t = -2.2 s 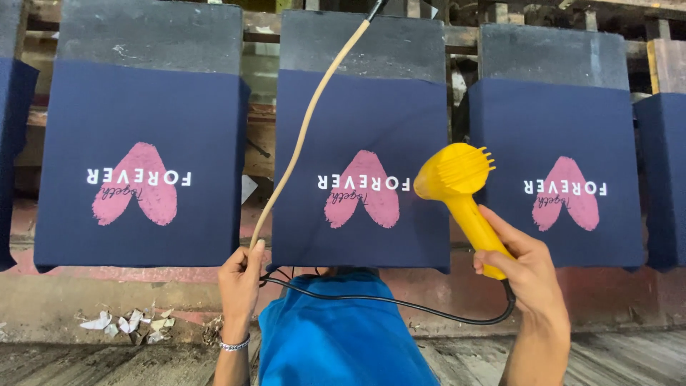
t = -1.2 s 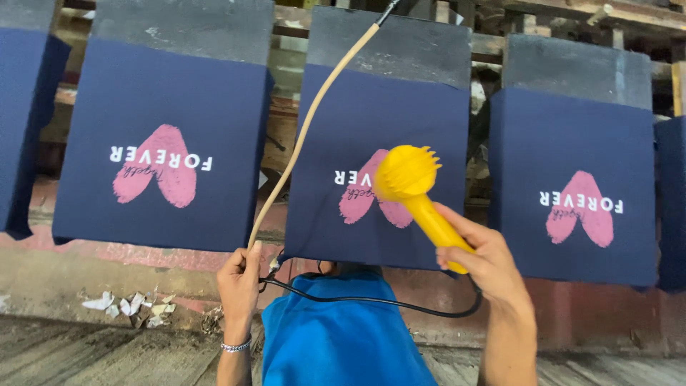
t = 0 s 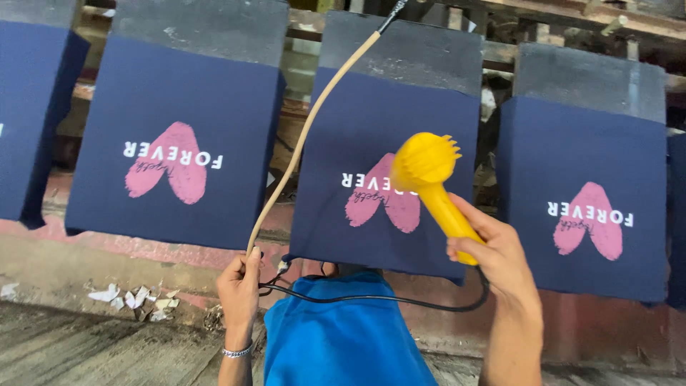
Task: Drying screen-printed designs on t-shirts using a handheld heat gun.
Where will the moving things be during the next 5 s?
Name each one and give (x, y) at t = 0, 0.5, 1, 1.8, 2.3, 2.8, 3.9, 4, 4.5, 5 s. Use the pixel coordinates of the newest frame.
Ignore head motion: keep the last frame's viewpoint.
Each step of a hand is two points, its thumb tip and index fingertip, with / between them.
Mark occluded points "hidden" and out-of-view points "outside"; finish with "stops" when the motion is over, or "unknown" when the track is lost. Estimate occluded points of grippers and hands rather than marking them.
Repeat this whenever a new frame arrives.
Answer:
yellow heat gun: (431, 182) (454, 186) (326, 169) (86, 136) (112, 147) (107, 143) (173, 153) (153, 148) (21, 140) (26, 139)
beige power cable with black tape: (304, 133) (321, 132) (256, 118) (121, 105) (81, 85) (83, 95) (100, 99) (99, 102) (90, 105) (83, 100)
left hand: (256, 254)/(256, 281) (268, 241)/(263, 270) (191, 246)/(202, 267) outside outside outside outside outside outside outside
right hand: (450, 246)/(449, 196) (474, 249)/(474, 200) (356, 224)/(350, 181) (104, 198)/(109, 149) (113, 208)/(132, 161) (108, 208)/(126, 158) (169, 216)/(190, 172) (153, 210)/(172, 168) (47, 193)/(44, 146) (48, 189)/(45, 141)

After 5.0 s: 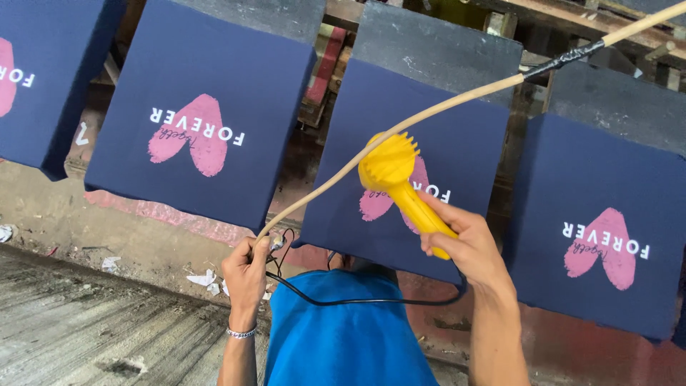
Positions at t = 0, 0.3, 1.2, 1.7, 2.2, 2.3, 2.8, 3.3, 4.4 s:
yellow heat gun: (398, 184) (411, 187) (438, 195) (449, 190) (464, 202) (465, 212) (485, 196) (499, 213) (455, 212)
beige power cable with black tape: (386, 135) (389, 134) (406, 145) (421, 164) (425, 163) (423, 161) (426, 160) (424, 159) (421, 165)
left hand: (267, 239)/(269, 260) (271, 237)/(273, 256) (279, 238)/(281, 247) (267, 231)/(278, 242) (273, 232)/(278, 241) (273, 232)/(277, 241) (287, 232)/(279, 247) (283, 231)/(282, 246) (297, 255)/(279, 253)
right hand: (424, 238)/(418, 189) (440, 242)/(436, 196) (456, 255)/(458, 208) (460, 252)/(466, 207) (475, 265)/(480, 217) (484, 271)/(486, 225) (493, 262)/(502, 215) (507, 275)/(516, 230) (473, 278)/(475, 228)

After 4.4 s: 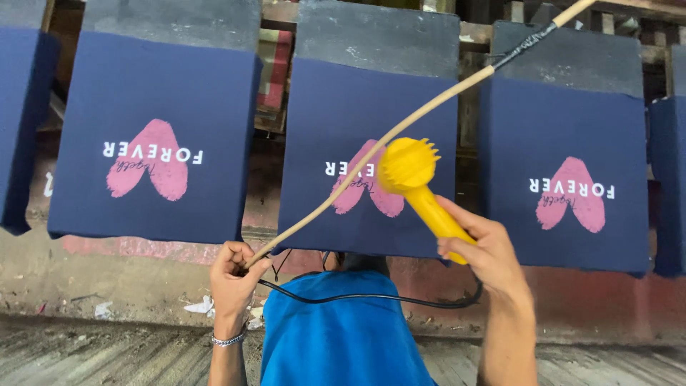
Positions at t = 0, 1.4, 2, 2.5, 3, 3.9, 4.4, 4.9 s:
yellow heat gun: (415, 187) (339, 163) (218, 152) (143, 146) (135, 152) (104, 139) (74, 136) outside
beige power cable with black tape: (375, 148) (346, 144) (199, 122) outside (40, 81) (43, 85) (39, 93) (46, 101)
left hand: (270, 259)/(253, 261) (240, 255)/(238, 270) (77, 237)/(66, 261) outside outside outside outside outside
right hand: (442, 246)/(436, 198) (380, 206)/(364, 164) (247, 204)/(245, 162) (149, 203)/(165, 161) (136, 211)/(154, 164) (102, 202)/(129, 157) (82, 191)/(96, 147) (23, 179)/(30, 136)

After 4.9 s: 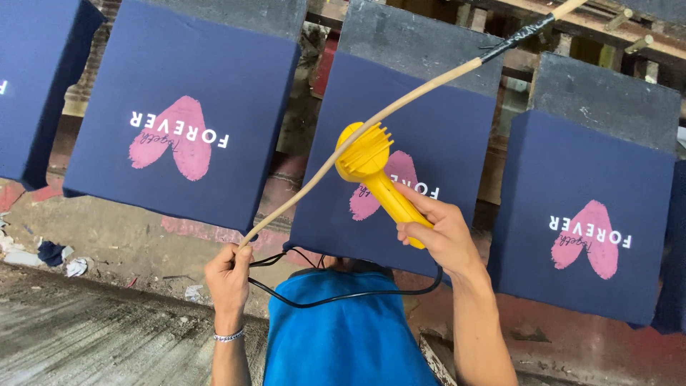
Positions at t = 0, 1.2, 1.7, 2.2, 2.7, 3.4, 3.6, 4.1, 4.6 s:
yellow heat gun: (373, 173) (393, 181) (401, 189) (413, 176) (424, 197) (446, 204) (454, 193) (465, 206) (489, 205)
beige power cable with black tape: (356, 136) (359, 145) (364, 147) (374, 143) (378, 138) (372, 137) (375, 140) (373, 134) (376, 138)
left hand: (248, 246)/(249, 267) (247, 258)/(247, 274) (253, 257)/(253, 273) (263, 252)/(261, 268) (267, 249)/(261, 269) (267, 247)/(264, 265) (270, 245)/(269, 264) stops
right hand: (402, 229)/(396, 184) (420, 236)/(417, 190) (432, 240)/(429, 196) (434, 238)/(435, 192) (449, 251)/(447, 206) (470, 259)/(470, 216) (469, 253)/(473, 210) (484, 265)/(489, 222) (493, 268)/(504, 226)

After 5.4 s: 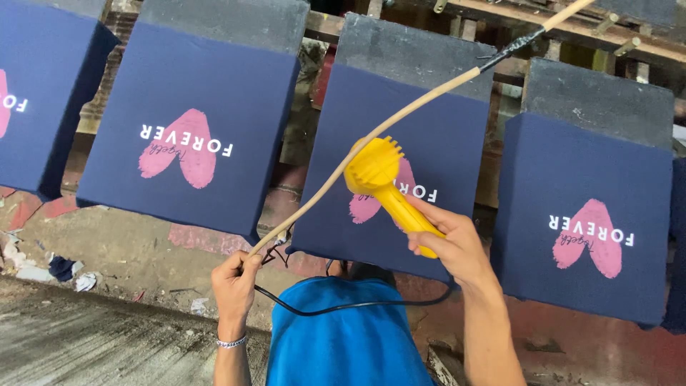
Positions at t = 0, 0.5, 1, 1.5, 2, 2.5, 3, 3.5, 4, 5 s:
yellow heat gun: (384, 187) (483, 210) (377, 168) (477, 196) (421, 177) (266, 153) (133, 124) (85, 118) (70, 111) (92, 120)
beige power cable with black tape: (362, 144) (377, 142) (361, 143) (366, 143) (375, 141) (305, 152) (126, 108) (94, 86) (97, 96) (102, 94)
left hand: (259, 255)/(256, 276) (275, 245)/(268, 267) (256, 257)/(256, 276) (267, 251)/(264, 270) (264, 252)/(263, 272) (158, 233)/(165, 244) outside/(1, 209) outside outside outside
right hand: (413, 238)/(407, 198) (499, 267)/(506, 227) (405, 218)/(401, 181) (495, 251)/(500, 211) (448, 231)/(451, 193) (295, 201)/(294, 164) (142, 173)/(159, 138) (90, 165)/(113, 128) (74, 163)/(92, 124) (99, 167)/(114, 128)

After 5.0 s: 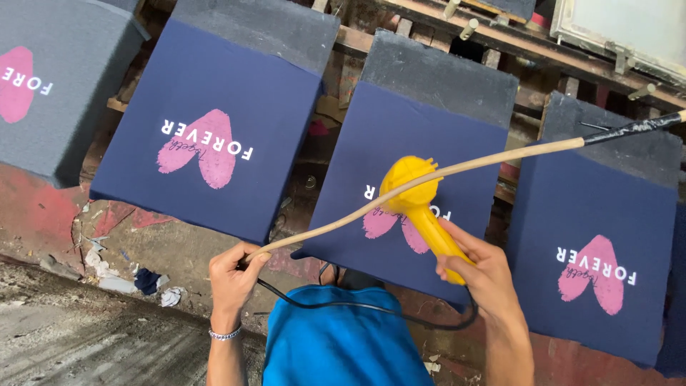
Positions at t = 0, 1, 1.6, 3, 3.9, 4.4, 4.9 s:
yellow heat gun: (418, 206) (442, 208) (456, 217) (494, 231) (395, 203) (503, 242) (411, 199)
beige power cable with black tape: (422, 179) (428, 181) (426, 174) (435, 169) (423, 177) (434, 170) (425, 182)
left hand: (269, 253)/(267, 260) (283, 251)/(278, 262) (288, 248)/(281, 258) (297, 242)/(290, 255) (287, 250)/(280, 262) (298, 245)/(290, 258) (280, 254)/(276, 264)
right hand: (439, 259)/(440, 216) (458, 266)/(463, 226) (472, 274)/(477, 236) (499, 291)/(511, 253) (420, 256)/(418, 220) (510, 303)/(524, 267) (430, 251)/(434, 215)

